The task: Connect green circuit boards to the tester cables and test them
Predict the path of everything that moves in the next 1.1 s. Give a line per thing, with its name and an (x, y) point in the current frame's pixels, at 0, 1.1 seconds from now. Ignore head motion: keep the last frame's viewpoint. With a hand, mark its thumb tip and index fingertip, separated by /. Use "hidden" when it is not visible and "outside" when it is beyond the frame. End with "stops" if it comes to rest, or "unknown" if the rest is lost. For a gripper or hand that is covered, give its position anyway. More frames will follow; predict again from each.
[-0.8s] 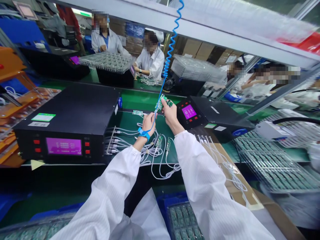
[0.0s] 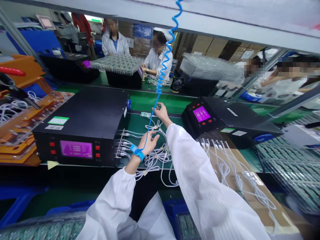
bunch of green circuit boards: (158, 107) (161, 117)
green circuit board: (146, 115) (157, 118)
left hand: (159, 135)/(158, 133) (153, 112)/(157, 117)
right hand: (152, 108)/(155, 104) (161, 116)/(157, 114)

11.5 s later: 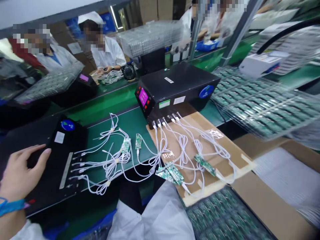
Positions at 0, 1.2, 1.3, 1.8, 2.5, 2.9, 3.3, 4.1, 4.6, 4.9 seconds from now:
green circuit board: (126, 145) (126, 145) (126, 145) (126, 143) (121, 135) (114, 149) (152, 161) (174, 159) (167, 154) (166, 151)
green circuit board: (174, 173) (174, 173) (174, 173) (174, 173) (174, 173) (174, 173) hidden hidden (177, 174) (173, 161)
left hand: (52, 150)/(48, 149) (51, 154)/(47, 147) (45, 158)/(46, 149) (111, 142)/(115, 140) (105, 126)/(116, 127) (104, 141)/(111, 135) (153, 166)/(155, 161) (172, 167)/(177, 161) (165, 159)/(170, 153) (162, 156)/(168, 145)

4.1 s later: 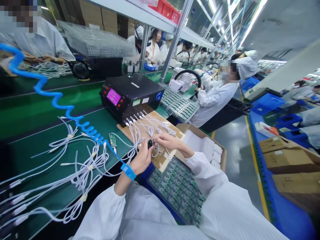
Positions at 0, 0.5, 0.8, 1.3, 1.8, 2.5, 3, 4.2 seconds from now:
green circuit board: (150, 144) (144, 142) (143, 140) (144, 137) (144, 134) (132, 139) (132, 157) (144, 146)
green circuit board: hidden (155, 152) (150, 145) (150, 143) (151, 137) (140, 141) (134, 162) hidden
green circuit board: (145, 158) (145, 158) (145, 158) (145, 158) (145, 158) (145, 158) (145, 158) (153, 148)
left hand: (153, 146)/(154, 141) (148, 141)/(147, 138) (147, 139)/(145, 133) (149, 135)/(149, 133) (147, 131)/(148, 130) (125, 134)/(125, 130) (137, 147)/(134, 145) (150, 142)/(145, 138)
right hand: (151, 139)/(153, 146) (155, 149)/(160, 147) (151, 150)/(152, 141) (153, 146)/(153, 144) (153, 143)/(153, 145) (149, 148)/(150, 148) (146, 146)/(149, 141) (158, 156)/(161, 160)

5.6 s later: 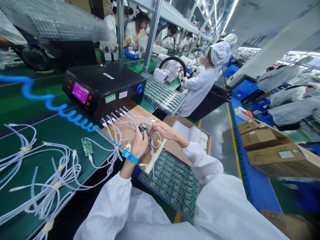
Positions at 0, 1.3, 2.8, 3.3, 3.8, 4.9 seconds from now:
green circuit board: (142, 129) (127, 226) hidden hidden (182, 193) (181, 197)
left hand: (145, 131)/(143, 124) (133, 213)/(126, 193) (126, 215)/(121, 202) (123, 215)/(121, 203) (122, 216)/(121, 204) (124, 216)/(123, 206)
right hand: (154, 128)/(152, 134) (124, 212)/(127, 208) unknown

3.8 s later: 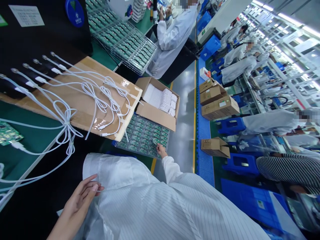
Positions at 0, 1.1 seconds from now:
right hand: (158, 139)/(158, 140) (156, 147)/(157, 148)

